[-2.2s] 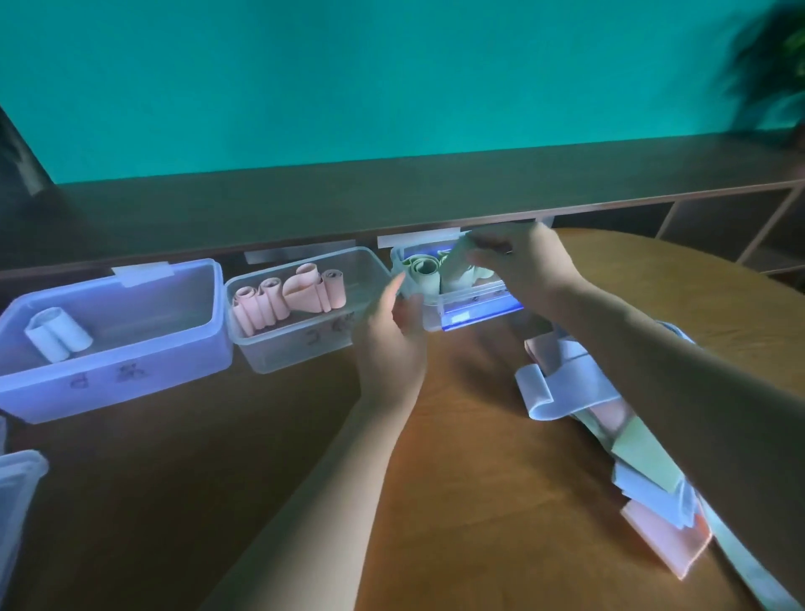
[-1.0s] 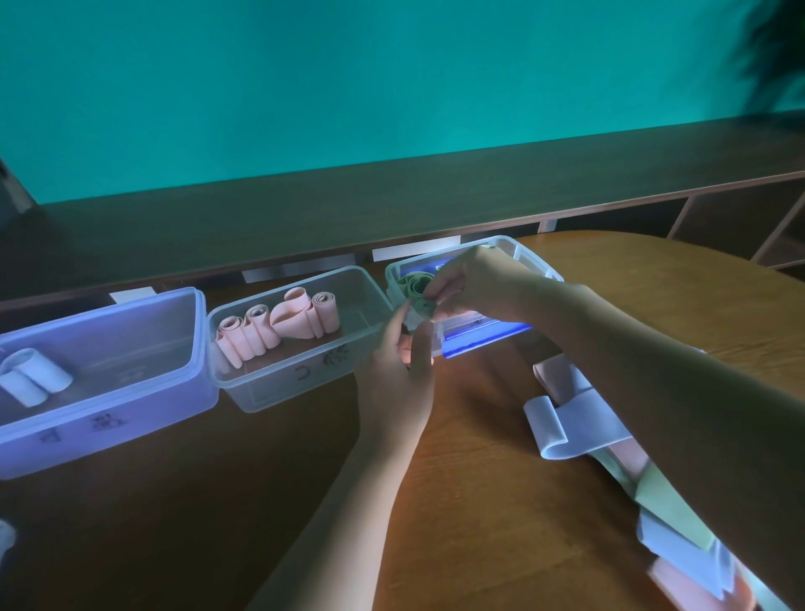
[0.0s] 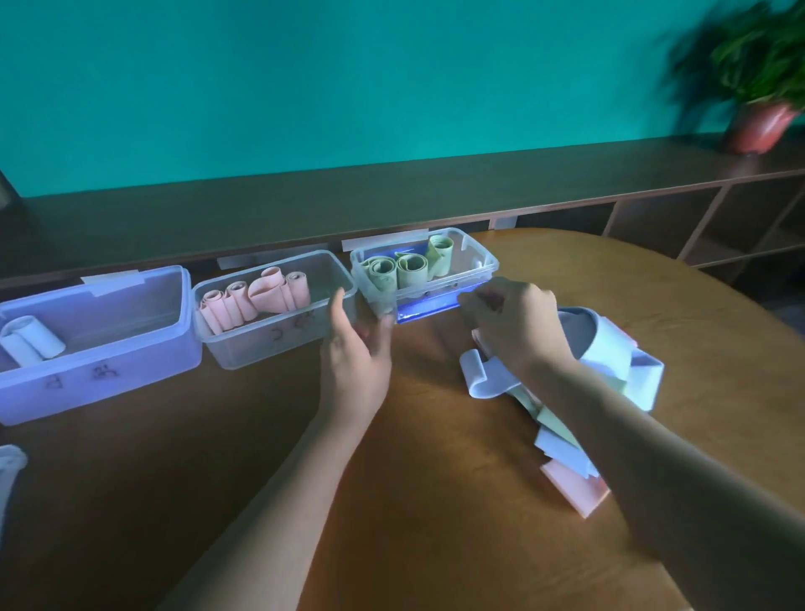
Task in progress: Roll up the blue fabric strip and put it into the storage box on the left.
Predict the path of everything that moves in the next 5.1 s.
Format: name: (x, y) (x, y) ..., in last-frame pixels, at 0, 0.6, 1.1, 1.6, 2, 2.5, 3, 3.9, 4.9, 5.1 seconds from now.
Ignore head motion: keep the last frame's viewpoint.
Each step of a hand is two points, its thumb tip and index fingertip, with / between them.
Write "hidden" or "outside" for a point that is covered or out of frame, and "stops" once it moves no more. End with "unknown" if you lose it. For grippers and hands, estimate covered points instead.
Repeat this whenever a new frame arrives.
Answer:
blue fabric strip: (491, 375) (475, 354) (589, 262) (407, 416) outside (212, 355) outside (366, 589) (282, 507) (284, 523)
left hand: (389, 316)/(342, 290) (413, 371)/(404, 340) (407, 226)/(401, 177) unknown
right hand: (469, 298)/(476, 318) (471, 355)/(470, 357) (582, 175)/(580, 187) unknown

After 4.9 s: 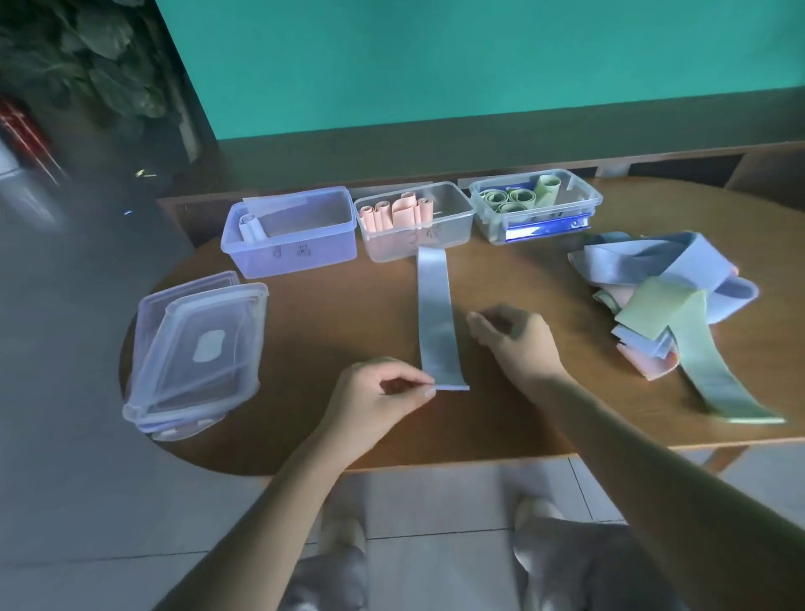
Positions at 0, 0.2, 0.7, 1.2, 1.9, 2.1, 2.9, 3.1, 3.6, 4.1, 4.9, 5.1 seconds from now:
left hand: (429, 389)/(430, 381) (431, 400)/(433, 394) (431, 408)/(428, 404) (436, 408)/(429, 404) (427, 395)/(435, 394) (429, 397)/(435, 397) (432, 379)/(420, 383) (431, 381)/(434, 385) (437, 382)/(436, 384) (428, 370)/(434, 373) (430, 362)/(430, 364) (432, 367)/(431, 361)
right hand: (474, 314)/(475, 324) (459, 368)/(462, 371) (446, 416)/(451, 403) (455, 407)/(460, 403) (455, 397)/(454, 390) (452, 396)/(447, 399) (451, 389)/(467, 389) (452, 386)/(470, 384) (452, 387)/(445, 385) (449, 375)/(455, 372) (450, 367)/(453, 365) (450, 360)/(453, 358)

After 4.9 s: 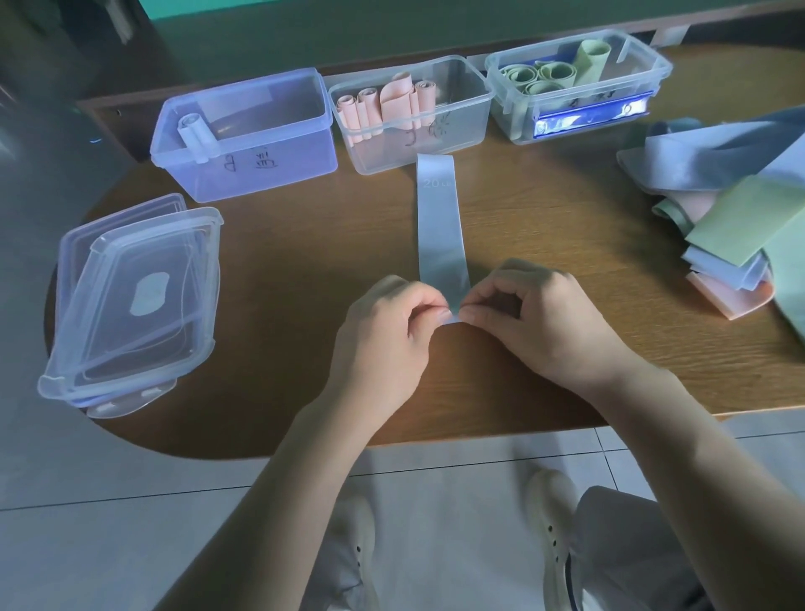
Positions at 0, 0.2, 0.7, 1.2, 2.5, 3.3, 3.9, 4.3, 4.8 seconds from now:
blue fabric strip: (441, 244) (440, 242) (440, 240) (439, 238) (437, 226) (436, 219) (433, 267) (435, 292) (434, 290)
left hand: (438, 306)/(438, 308) (441, 312)/(439, 304) (438, 298)/(433, 299) (437, 290)/(435, 282) (438, 273)/(431, 256) (434, 262)/(430, 249) (439, 327)/(439, 311) (439, 358)/(434, 348) (437, 346)/(437, 336)
right hand: (464, 312)/(468, 308) (464, 302)/(468, 299) (463, 305)/(462, 297) (461, 285)/(458, 282) (458, 264)/(452, 255) (457, 257)/(455, 244) (472, 319)/(469, 303) (470, 352)/(463, 340) (468, 346)/(459, 327)

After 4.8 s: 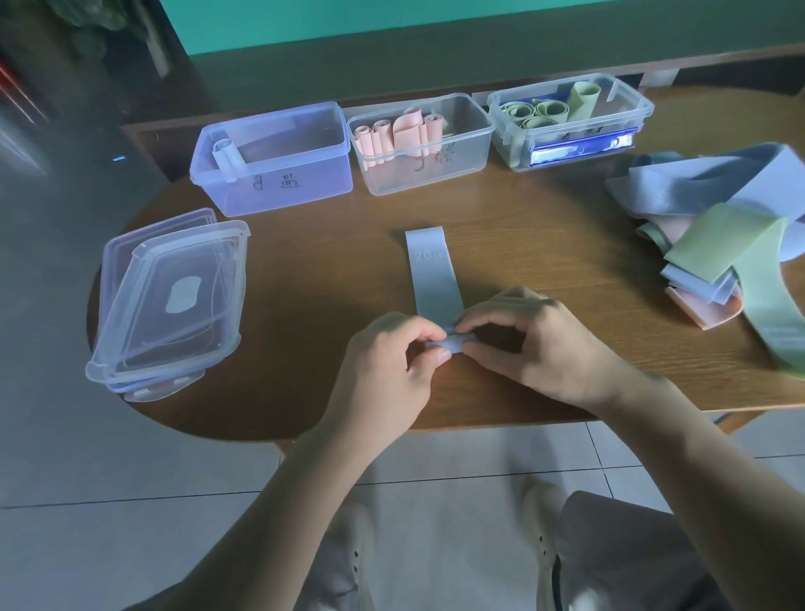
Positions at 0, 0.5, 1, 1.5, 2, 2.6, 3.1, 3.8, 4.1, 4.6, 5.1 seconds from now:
blue fabric strip: (436, 296) (436, 290) (433, 278) (433, 279) (432, 273) (433, 267) (437, 276) (437, 284) (433, 277) (434, 269) (431, 260)
left hand: (438, 346)/(439, 337) (430, 327)/(430, 320) (434, 317)/(426, 309) (432, 317)/(423, 300) (422, 296)/(419, 292) (421, 281)/(411, 270) (426, 298)/(424, 280) (420, 287)/(419, 281) (431, 294)/(419, 274) (425, 274)/(421, 263) (416, 266)/(414, 249)
right hand: (466, 346)/(459, 329) (460, 338)/(456, 320) (451, 321)/(449, 312) (456, 305)/(446, 291) (452, 299)/(442, 282) (454, 289)/(445, 266) (457, 293)/(448, 273) (454, 301)/(448, 280) (455, 283)/(452, 266) (453, 275)/(446, 257) (455, 267)/(444, 246)

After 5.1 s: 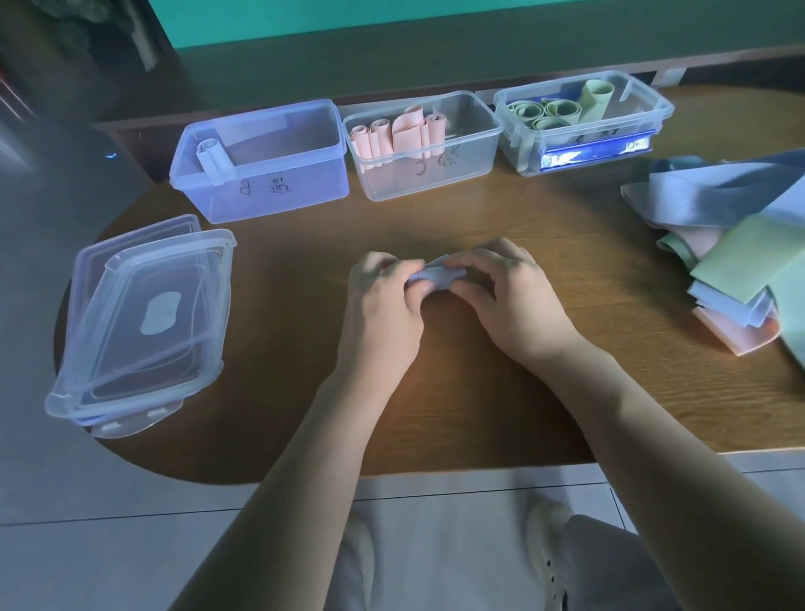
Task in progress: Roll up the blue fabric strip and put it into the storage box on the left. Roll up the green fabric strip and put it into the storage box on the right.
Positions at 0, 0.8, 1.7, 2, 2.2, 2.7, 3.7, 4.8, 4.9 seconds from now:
blue fabric strip: (435, 275) (432, 253) (310, 179) (235, 136) (225, 127) (242, 153) stops
left hand: (418, 281)/(417, 263) (424, 262)/(421, 244) (298, 187)/(304, 174) (220, 142)/(221, 131) (172, 131)/(180, 124) (186, 153)/(191, 151) (190, 156)/(196, 158) (176, 120)/(178, 112) (190, 110)/(190, 100)
right hand: (461, 282)/(448, 259) (454, 246)/(450, 237) (327, 182)/(319, 162) (242, 132)/(247, 117) (234, 123)/(237, 110) (244, 155)/(243, 137) (237, 151)/(237, 139) (230, 123)/(242, 108) (243, 119)/(256, 102)

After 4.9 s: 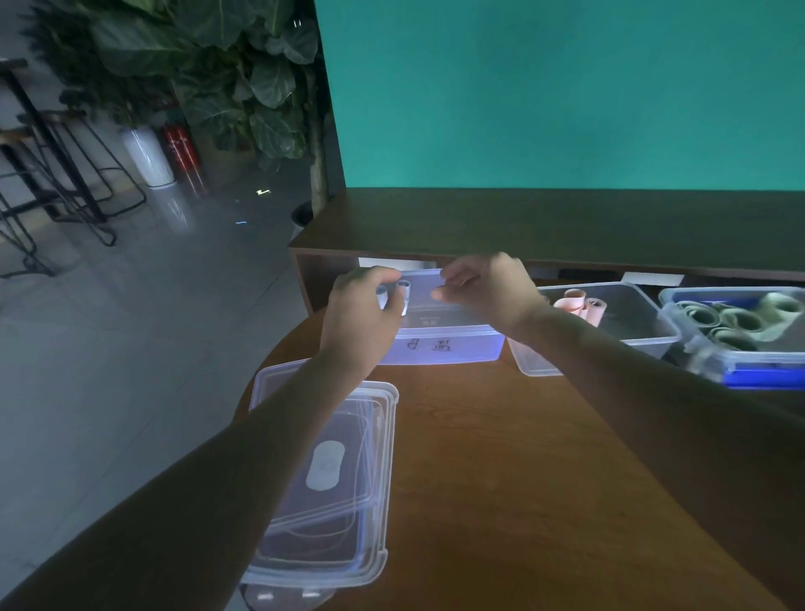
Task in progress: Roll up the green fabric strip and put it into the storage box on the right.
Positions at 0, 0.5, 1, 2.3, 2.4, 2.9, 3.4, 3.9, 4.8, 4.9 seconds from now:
green fabric strip: hidden outside outside hidden hidden hidden (704, 411) outside (630, 607) (630, 607)
left hand: (395, 287)/(394, 276) (692, 393)/(679, 369) outside unknown
right hand: (434, 297)/(445, 282) outside outside unknown

